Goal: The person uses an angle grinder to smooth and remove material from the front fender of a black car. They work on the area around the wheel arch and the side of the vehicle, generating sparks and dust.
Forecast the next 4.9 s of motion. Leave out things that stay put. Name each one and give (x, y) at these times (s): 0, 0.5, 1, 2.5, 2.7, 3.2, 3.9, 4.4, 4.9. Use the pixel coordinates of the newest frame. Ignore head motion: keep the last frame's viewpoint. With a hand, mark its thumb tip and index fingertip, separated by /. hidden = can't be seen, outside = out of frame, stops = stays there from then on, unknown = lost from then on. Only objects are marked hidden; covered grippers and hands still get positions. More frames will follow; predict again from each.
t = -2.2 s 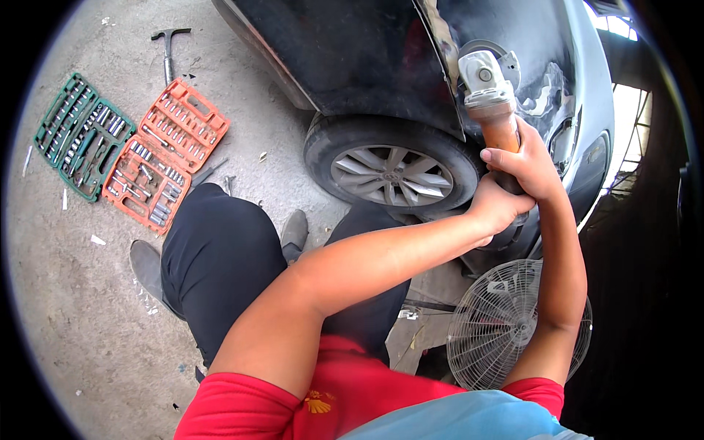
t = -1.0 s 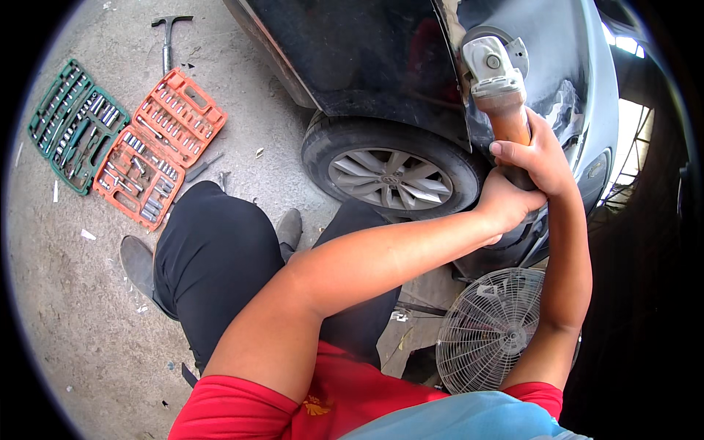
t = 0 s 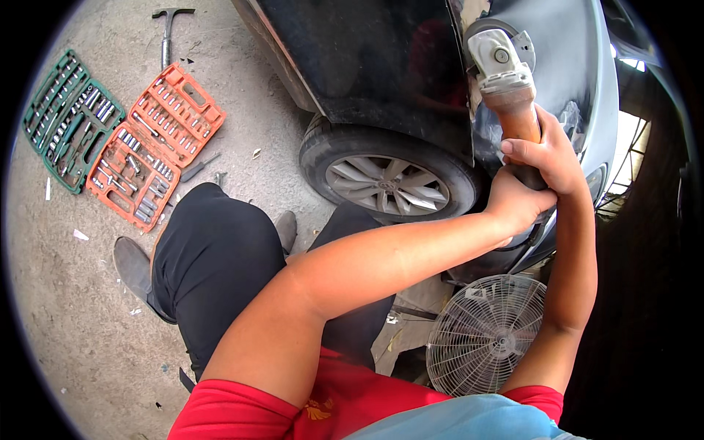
orange and silver angle grinder: (514, 106) (516, 92) (515, 93) (520, 129) (525, 112) (522, 82) (515, 102) (516, 135) (556, 215)
left hand: (557, 195)/(546, 173) (562, 183)/(549, 161) (563, 180)/(548, 162) (559, 209)/(546, 190) (562, 198)/(550, 181) (569, 171)/(553, 151) (560, 187)/(541, 168) (554, 214)/(539, 196) (506, 260)/(502, 231)
right hand: (505, 145)/(504, 122) (509, 131)/(507, 109) (509, 132)/(504, 108) (515, 168)/(510, 141) (519, 153)/(513, 129) (520, 122)/(511, 100) (513, 143)/(507, 121) (514, 175)/(507, 153) (532, 236)/(541, 199)

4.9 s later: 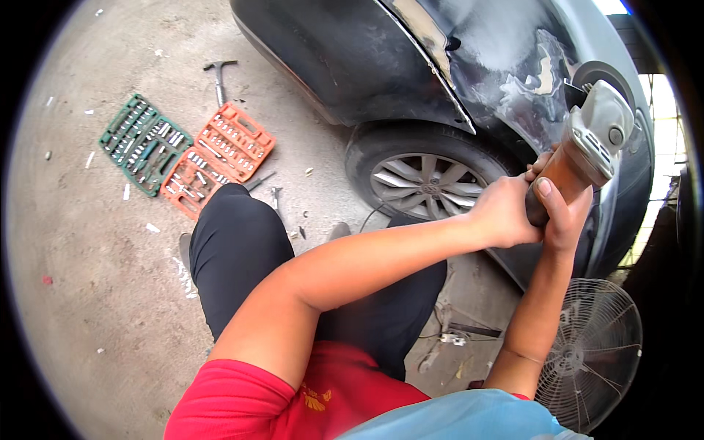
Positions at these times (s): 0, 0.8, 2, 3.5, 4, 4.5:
orange and silver angle grinder: (576, 159) (464, 197) (428, 170) (451, 144) (435, 164) (435, 149)
left hand: (538, 232)/(531, 201) (414, 237)/(416, 183) (398, 215)/(399, 162) (567, 374)/(557, 344) (543, 379)/(534, 343) (372, 229)/(375, 199)
right hand: (542, 181)/(550, 144) (432, 213)/(452, 187) (389, 195)/(405, 170) (403, 179)/(413, 164) (394, 183)/(406, 159) (407, 180)/(424, 153)

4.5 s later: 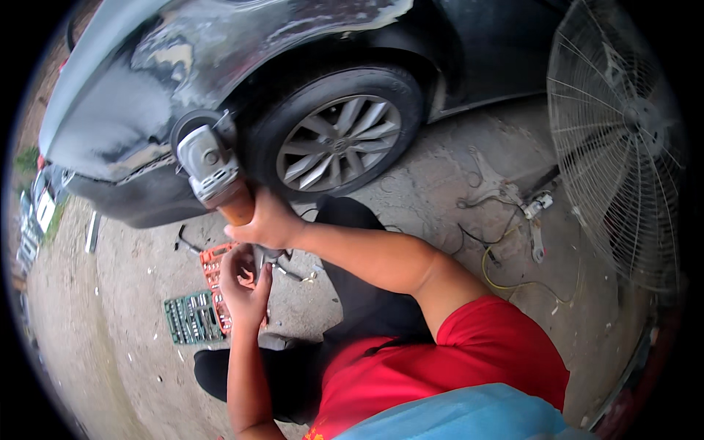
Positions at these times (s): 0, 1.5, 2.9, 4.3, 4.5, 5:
orange and silver angle grinder: (225, 190) (211, 117) (168, 130) (168, 131) (155, 136) (124, 156)
left hand: (267, 268)/(248, 252) (287, 127)/(288, 102) (185, 109)/(185, 97) (173, 103)/(175, 91) (153, 107)/(155, 95) (101, 128)/(105, 121)
right hand: (229, 234)/(229, 198) (218, 166)/(222, 130) (174, 169)/(179, 133) (173, 167)/(178, 132) (162, 170)/(166, 135) (133, 182)/(135, 151)

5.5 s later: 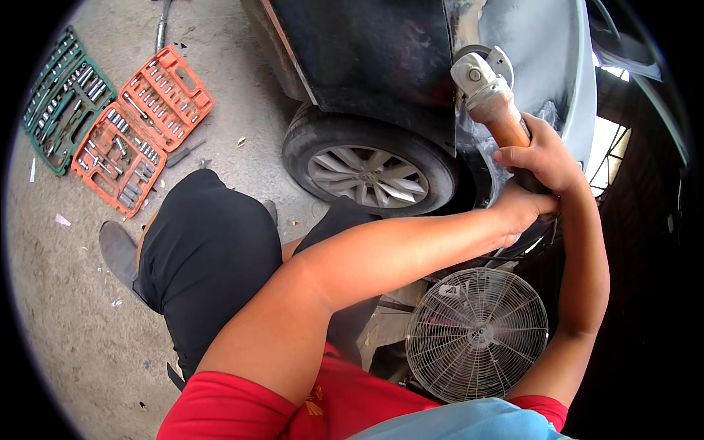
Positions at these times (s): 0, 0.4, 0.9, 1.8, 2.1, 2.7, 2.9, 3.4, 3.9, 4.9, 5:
orange and silver angle grinder: (498, 114) (501, 58) (494, 111) (502, 107) (505, 67) (502, 96) (503, 101) (500, 94) (490, 128) (501, 122) (503, 127)
left hand: (559, 204)/(557, 190) (581, 162)/(576, 147) (570, 198)/(566, 184) (577, 195)/(571, 183) (583, 169)/(576, 161) (573, 188)/(568, 175) (567, 197)/(563, 185) (560, 193)/(556, 182) (552, 210)/(550, 196) (552, 210)/(548, 196) (551, 216)/(548, 200)
right hand: (501, 154)/(503, 135) (508, 107)/(510, 89) (501, 154)/(509, 132) (508, 150)/(514, 130) (511, 114)/(514, 100) (506, 137)/(511, 119) (507, 144)/(510, 126) (502, 139)/(505, 122) (493, 167)/(499, 146) (501, 160)/(502, 141) (502, 165)/(503, 146)

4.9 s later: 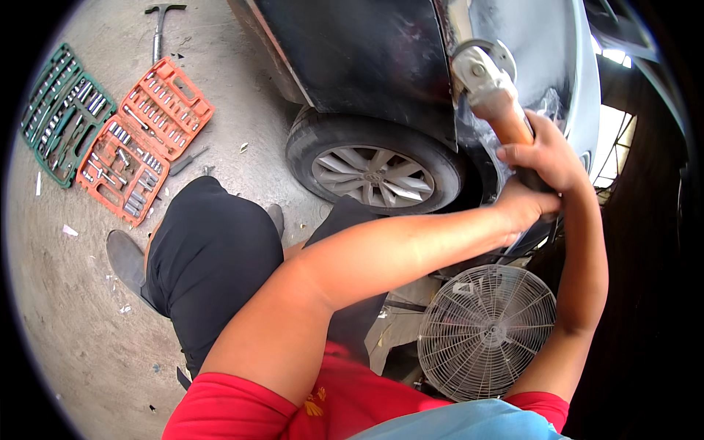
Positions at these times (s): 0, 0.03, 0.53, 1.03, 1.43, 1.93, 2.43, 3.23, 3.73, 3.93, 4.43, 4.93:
orange and silver angle grinder: (503, 112) (505, 118) (510, 121) (494, 125) (497, 95) (505, 83) (509, 66) (495, 36) (507, 34) (499, 25) (516, 20) (536, 58)
left hand: (560, 204)/(556, 188) (560, 210)/(557, 192) (561, 215)/(557, 197) (548, 216)/(546, 198) (554, 195)/(550, 179) (569, 183)/(564, 163) (583, 176)/(575, 158) (578, 150)/(571, 131) (587, 146)/(577, 128) (586, 141)/(579, 121) (595, 138)/(584, 119) (587, 179)/(579, 161)
right hand: (504, 153)/(505, 133) (505, 158)/(506, 138) (507, 161)/(508, 139) (496, 165)/(498, 141) (497, 138)/(499, 119) (502, 123)/(506, 108) (506, 108)/(513, 95) (495, 79)/(504, 68) (506, 73)/(512, 66) (502, 66)/(506, 58) (512, 55)/(518, 53) (531, 93)/(533, 88)

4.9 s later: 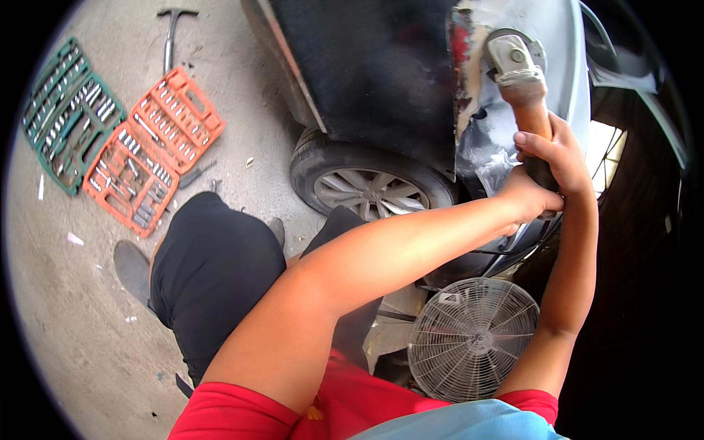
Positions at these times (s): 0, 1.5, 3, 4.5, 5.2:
orange and silver angle grinder: (527, 101) (483, 191) (485, 131) (512, 59) (515, 65)
left hand: (562, 205)/(557, 189) (458, 246)/(449, 206) (543, 225)/(534, 185) (555, 162)/(537, 135) (553, 168)/(540, 144)
right hand: (519, 136)/(521, 128) (464, 211)/(469, 194) (478, 161)/(490, 138) (512, 80)/(495, 73) (514, 84)/(499, 78)

